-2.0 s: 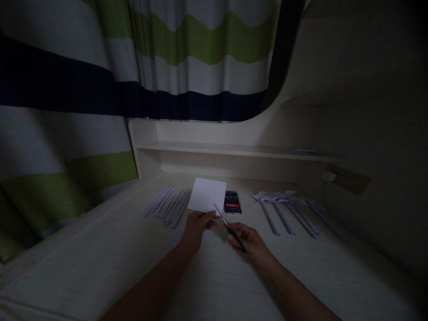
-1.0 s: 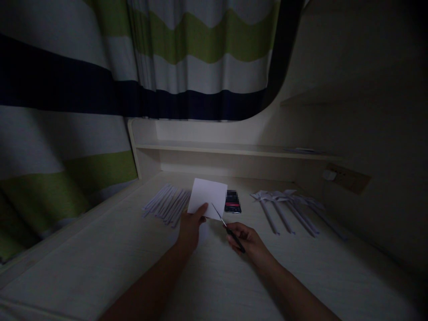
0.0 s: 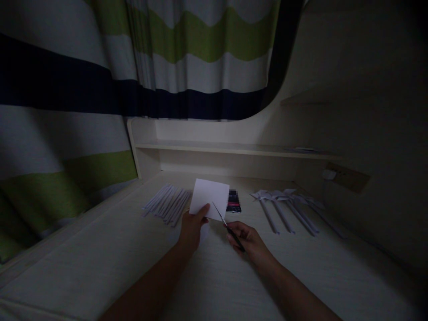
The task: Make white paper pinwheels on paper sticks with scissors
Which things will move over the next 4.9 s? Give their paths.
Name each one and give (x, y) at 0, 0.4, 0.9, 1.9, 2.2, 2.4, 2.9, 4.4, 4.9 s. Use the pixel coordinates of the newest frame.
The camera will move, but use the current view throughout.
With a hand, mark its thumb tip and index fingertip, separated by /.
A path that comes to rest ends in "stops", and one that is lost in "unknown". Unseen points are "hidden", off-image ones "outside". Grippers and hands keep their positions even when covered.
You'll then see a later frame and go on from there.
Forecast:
white paper square: (210, 199) (210, 198) (207, 199) (231, 213) (215, 202) (205, 195) (205, 195) (206, 195) (211, 197)
black-handled scissors: (229, 229) (228, 229) (240, 220) (256, 219) (245, 221) (231, 230) (229, 234) (230, 231) (231, 230)
left hand: (208, 208)/(207, 207) (209, 206)/(208, 209) (209, 207)/(208, 206) (236, 233)/(238, 231) (221, 215)/(222, 218) (213, 210)/(214, 212) (214, 210)/(215, 212) (217, 211)/(217, 212) (220, 214)/(221, 213)
right hand: (226, 236)/(225, 229) (225, 236)/(227, 229) (236, 223)/(235, 218) (246, 218)/(252, 211) (235, 223)/(237, 216) (225, 234)/(223, 228) (223, 239)/(220, 231) (224, 238)/(221, 231) (225, 237)/(222, 229)

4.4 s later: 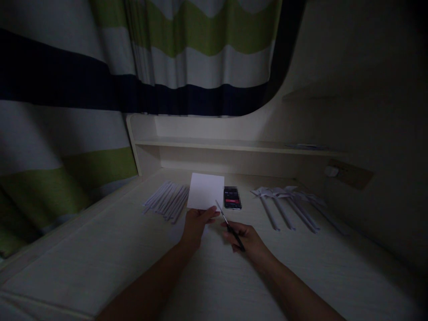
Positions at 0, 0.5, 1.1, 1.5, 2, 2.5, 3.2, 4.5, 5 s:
white paper square: (206, 192) (211, 193) (212, 195) (212, 196) (210, 197) (207, 196) (229, 228) (201, 193) (205, 193)
black-handled scissors: (229, 227) (231, 226) (231, 226) (231, 226) (230, 227) (230, 234) (250, 221) (229, 232) (229, 229)
left hand: (217, 208)/(217, 208) (220, 210)/(221, 210) (222, 212)/(223, 213) (222, 212)/(223, 215) (208, 203)/(207, 198) (206, 205)/(204, 198) (224, 228)/(224, 224) (212, 207)/(209, 200) (215, 208)/(214, 205)
right hand: (223, 234)/(221, 227) (225, 233)/(222, 225) (225, 232)/(222, 224) (225, 232)/(222, 224) (222, 235)/(222, 229) (220, 240)/(220, 231) (240, 224)/(241, 213) (223, 238)/(221, 230) (224, 236)/(220, 229)

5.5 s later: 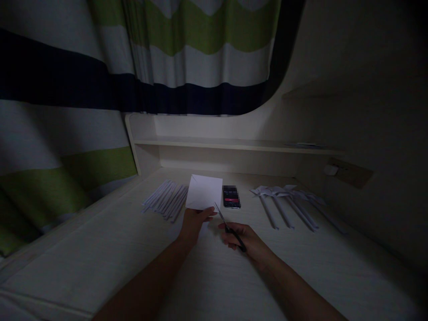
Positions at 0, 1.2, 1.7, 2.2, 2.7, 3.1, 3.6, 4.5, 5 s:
black-handled scissors: (227, 228) (229, 228) (230, 228) (230, 228) (230, 228) (230, 228) (226, 230) (213, 228) (213, 228)
left hand: (214, 208)/(212, 203) (217, 210)/(215, 203) (220, 212)/(217, 207) (220, 212)/(218, 207) (220, 212)/(217, 207) (220, 212)/(217, 208) (209, 202)/(210, 199) (208, 203)/(209, 200) (205, 202)/(206, 199)
right hand: (222, 235)/(219, 228) (221, 234)/(220, 229) (222, 234)/(222, 229) (222, 233)/(223, 231) (222, 233)/(224, 231) (223, 233)/(223, 231) (219, 239)/(219, 232) (238, 215)/(235, 215) unknown

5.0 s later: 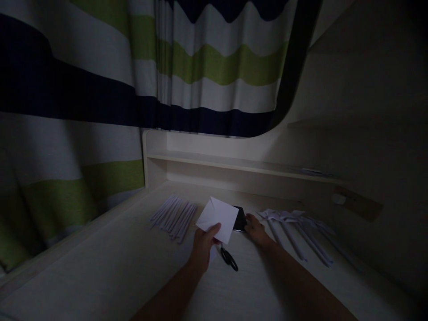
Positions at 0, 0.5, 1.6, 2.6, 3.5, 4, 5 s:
white paper square: (218, 218) (219, 220) (231, 229) (248, 246) (242, 233) (227, 226) (228, 229)
black-handled scissors: (225, 254) (225, 254) (239, 277) (284, 249) (277, 254) (254, 269) (255, 270)
left hand: (219, 226)/(218, 221) (221, 226)/(220, 222) (232, 238)/(231, 239) (236, 245)/(238, 251) (246, 254)/(247, 260) (236, 238)/(237, 246) (239, 241)/(240, 248)

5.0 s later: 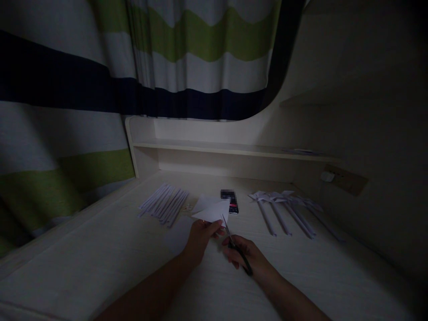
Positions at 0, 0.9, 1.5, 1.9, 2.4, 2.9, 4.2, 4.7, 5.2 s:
white paper square: (212, 210) (212, 210) (213, 208) (213, 207) (214, 208) (216, 208) hidden (184, 194) (186, 196)
left hand: (222, 220)/(224, 228) (221, 221)/(225, 227) (216, 216)/(217, 219) (212, 214)/(212, 212) stops
right hand: (223, 249)/(224, 246) (224, 248)/(227, 249) (223, 250)/(228, 252) (223, 250)/(226, 250) (223, 249)/(227, 250) (224, 249)/(228, 252) (225, 252)/(227, 245) (241, 244)/(236, 239) (234, 244)/(232, 244)

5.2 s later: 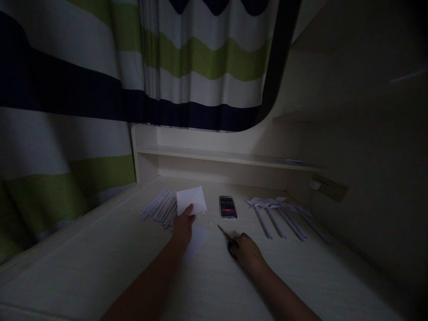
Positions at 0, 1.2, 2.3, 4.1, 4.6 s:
white paper square: (191, 201) (235, 234) (230, 235) (236, 241) (237, 239)
left hand: (197, 212)/(194, 207) (232, 236)/(234, 234) (234, 236)/(237, 229) (236, 243)/(236, 241) (237, 241)/(237, 241)
right hand: (235, 246)/(233, 247) (245, 228)/(243, 230) (245, 241)/(239, 233) (239, 240)/(237, 243) (246, 228)/(238, 236)

